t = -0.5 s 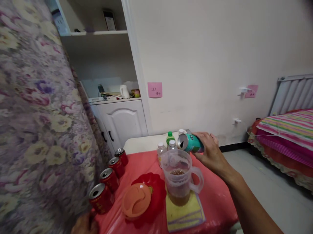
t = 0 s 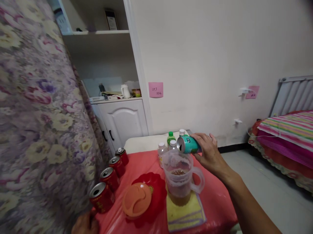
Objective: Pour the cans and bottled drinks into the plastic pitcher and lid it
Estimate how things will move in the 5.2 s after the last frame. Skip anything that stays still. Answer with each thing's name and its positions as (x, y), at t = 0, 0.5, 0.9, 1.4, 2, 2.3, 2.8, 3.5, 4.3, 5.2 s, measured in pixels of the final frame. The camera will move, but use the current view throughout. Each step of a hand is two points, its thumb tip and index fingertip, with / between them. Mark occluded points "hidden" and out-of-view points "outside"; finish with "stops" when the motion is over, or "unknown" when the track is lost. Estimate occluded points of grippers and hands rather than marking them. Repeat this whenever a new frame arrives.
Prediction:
teal drink can: (189, 144) (186, 147) (186, 147) (187, 147) (188, 147) (188, 147) (188, 148) (188, 148) (186, 149) (186, 150)

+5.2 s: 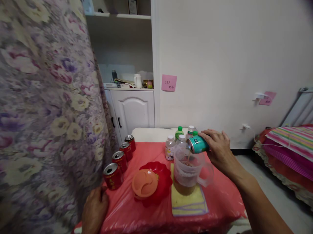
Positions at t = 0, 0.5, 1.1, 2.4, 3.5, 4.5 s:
teal drink can: (198, 144) (200, 138) (197, 135) (192, 149) (206, 148) (162, 213)
left hand: (104, 192)/(106, 189) (104, 192)/(107, 188) (101, 193)/(106, 186) (104, 192)/(108, 186) (108, 210)/(113, 202) (167, 233)/(157, 204)
right hand: (211, 146)/(198, 134) (214, 139)/(199, 129) (212, 133)/(194, 126) (206, 146)/(189, 139) (204, 161)/(205, 140) outside/(164, 200)

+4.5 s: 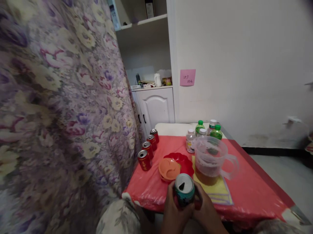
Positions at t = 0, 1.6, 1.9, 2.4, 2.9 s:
teal drink can: (184, 190) hidden (138, 177) (138, 176) (139, 174)
right hand: (185, 206)/(186, 182) (188, 214)/(180, 200) (189, 216)/(180, 202) (187, 219)/(178, 204) (189, 219)/(179, 203)

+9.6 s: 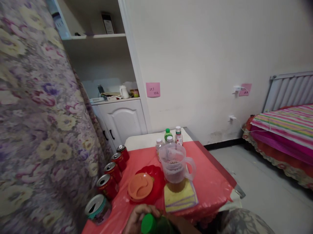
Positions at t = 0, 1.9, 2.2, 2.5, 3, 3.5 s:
green plastic bottle: (161, 228) outside (177, 218) (187, 208) (188, 209) (194, 207)
green bottle cap: hidden hidden (145, 215) (159, 220) (162, 211) (161, 211)
right hand: outside/(154, 230) outside/(160, 227) outside/(166, 201) (190, 233)/(180, 192) (191, 233)/(181, 193) (200, 228)/(190, 193)

